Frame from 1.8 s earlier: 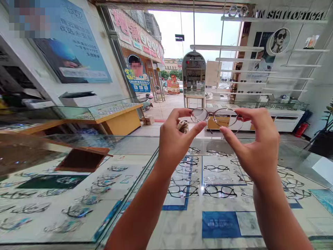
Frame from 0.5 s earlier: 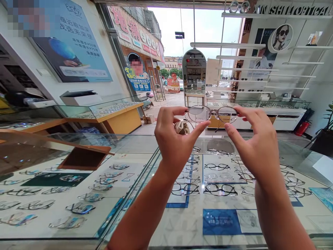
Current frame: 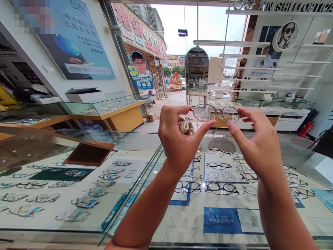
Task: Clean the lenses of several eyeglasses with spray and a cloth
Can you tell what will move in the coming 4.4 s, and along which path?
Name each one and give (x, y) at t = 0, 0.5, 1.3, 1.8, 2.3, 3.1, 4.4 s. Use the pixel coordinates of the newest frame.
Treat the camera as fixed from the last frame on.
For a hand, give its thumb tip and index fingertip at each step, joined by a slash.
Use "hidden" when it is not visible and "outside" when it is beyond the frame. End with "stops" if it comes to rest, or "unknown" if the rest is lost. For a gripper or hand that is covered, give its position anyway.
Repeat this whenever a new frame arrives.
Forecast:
beige cleaning cloth: (186, 127) (187, 127) (182, 127) (190, 126) (187, 129) (188, 136) (189, 129)
left hand: (215, 120)/(192, 111) (215, 120)/(192, 110) (205, 114)/(184, 98) (210, 116)/(195, 102) (210, 117)/(186, 105) (214, 122)/(185, 105) (209, 118)/(186, 101)
right hand: (231, 123)/(233, 109) (229, 124)/(233, 111) (247, 114)/(241, 107) (247, 116)/(243, 107) (244, 111)/(243, 108) (240, 110)/(236, 109) (246, 109)/(242, 109)

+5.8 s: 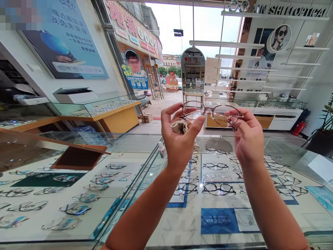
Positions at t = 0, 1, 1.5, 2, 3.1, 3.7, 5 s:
pink thin-framed eyeglasses: (211, 113) (216, 122) (212, 136) (214, 152) hidden hidden hidden
black round-framed eyeglasses: hidden hidden hidden hidden (213, 141) (192, 140) (204, 150)
beige cleaning cloth: (180, 127) (200, 163) (179, 135) (177, 147) (186, 152) (183, 150) (187, 153)
left hand: (202, 117)/(183, 105) (217, 125)/(217, 139) (188, 126)/(183, 139) (183, 140)/(179, 150) (191, 145)/(188, 152) (198, 144)/(193, 146) (204, 155)/(199, 152)
right hand: (230, 115)/(231, 112) (221, 128)/(215, 125) (216, 136)/(215, 137) (216, 154)/(216, 156) (208, 147)/(211, 142) (192, 161)/(194, 142) (204, 150)/(206, 153)

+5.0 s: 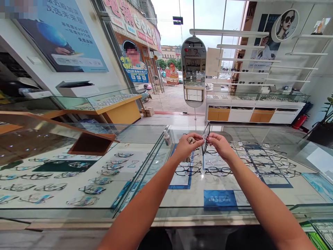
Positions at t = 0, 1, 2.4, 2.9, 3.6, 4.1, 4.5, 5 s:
black round-framed eyeglasses: (206, 138) (206, 138) (215, 131) (224, 125) (222, 126) (223, 126) (222, 127) (215, 133)
beige cleaning cloth: (190, 141) (193, 143) (197, 149) (191, 143) (186, 155) (187, 158) stops
left hand: (206, 142)/(202, 140) (205, 144)/(202, 144) (205, 142)/(207, 140) (200, 139)/(197, 130) (192, 138)/(186, 136) (171, 131)/(161, 124) (175, 134)/(171, 135) (163, 119)/(174, 137)
right hand: (206, 138)/(208, 141) (207, 138)/(210, 139) (218, 129)/(220, 133) (225, 124)/(225, 126) (225, 124)/(225, 127) (225, 125)/(227, 127) (223, 126)/(225, 128) (214, 132)/(217, 134)

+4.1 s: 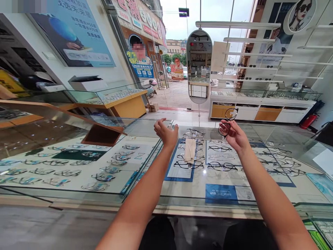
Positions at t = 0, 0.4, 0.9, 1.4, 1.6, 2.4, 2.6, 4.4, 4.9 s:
black round-framed eyeglasses: (227, 122) (226, 124) (218, 129) (203, 138) (202, 139) (211, 132) stops
beige cleaning cloth: (190, 150) (190, 150) (190, 150) (190, 150) (190, 150) (190, 150) (190, 150) (192, 149) (201, 141)
small spray bottle: (171, 126) (172, 129) (179, 128) (196, 135) (195, 134) (172, 126) (170, 127) (173, 129) (173, 129)
left hand: (175, 126)/(166, 119) (179, 129)/(175, 130) (168, 114)/(178, 132) (198, 127)/(194, 141) (197, 126)/(194, 140) (176, 125)/(175, 125) (174, 130)/(171, 127) (193, 141)/(187, 144) (197, 127)/(203, 132)
right hand: (229, 121)/(231, 123) (227, 123)/(229, 124) (218, 127)/(221, 130) (202, 138)/(206, 141) (202, 139)/(206, 141) (212, 130)/(215, 133) (212, 130)/(215, 133) (211, 130)/(214, 133) (213, 129)/(214, 132)

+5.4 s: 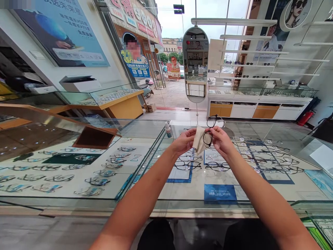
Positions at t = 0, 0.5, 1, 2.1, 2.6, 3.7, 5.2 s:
beige cleaning cloth: (199, 140) (204, 144) (205, 145) (205, 143) (206, 143) (206, 142) (207, 145)
left hand: (200, 136)/(202, 131) (207, 138)/(210, 135) (206, 138)/(209, 142) (208, 137)/(212, 139) (210, 136)/(211, 137) (209, 136)/(207, 132) (208, 142)/(211, 143)

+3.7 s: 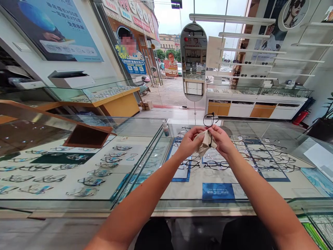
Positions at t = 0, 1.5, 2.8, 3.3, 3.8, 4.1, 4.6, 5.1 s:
left hand: (208, 135)/(206, 131) (207, 141)/(210, 142) (209, 136)/(205, 137) (207, 134)/(206, 134) (209, 135)/(207, 136) stops
right hand: (208, 129)/(211, 132) (209, 127)/(209, 130) (200, 135)/(207, 133) (202, 130)/(204, 129) (204, 130)/(207, 132) stops

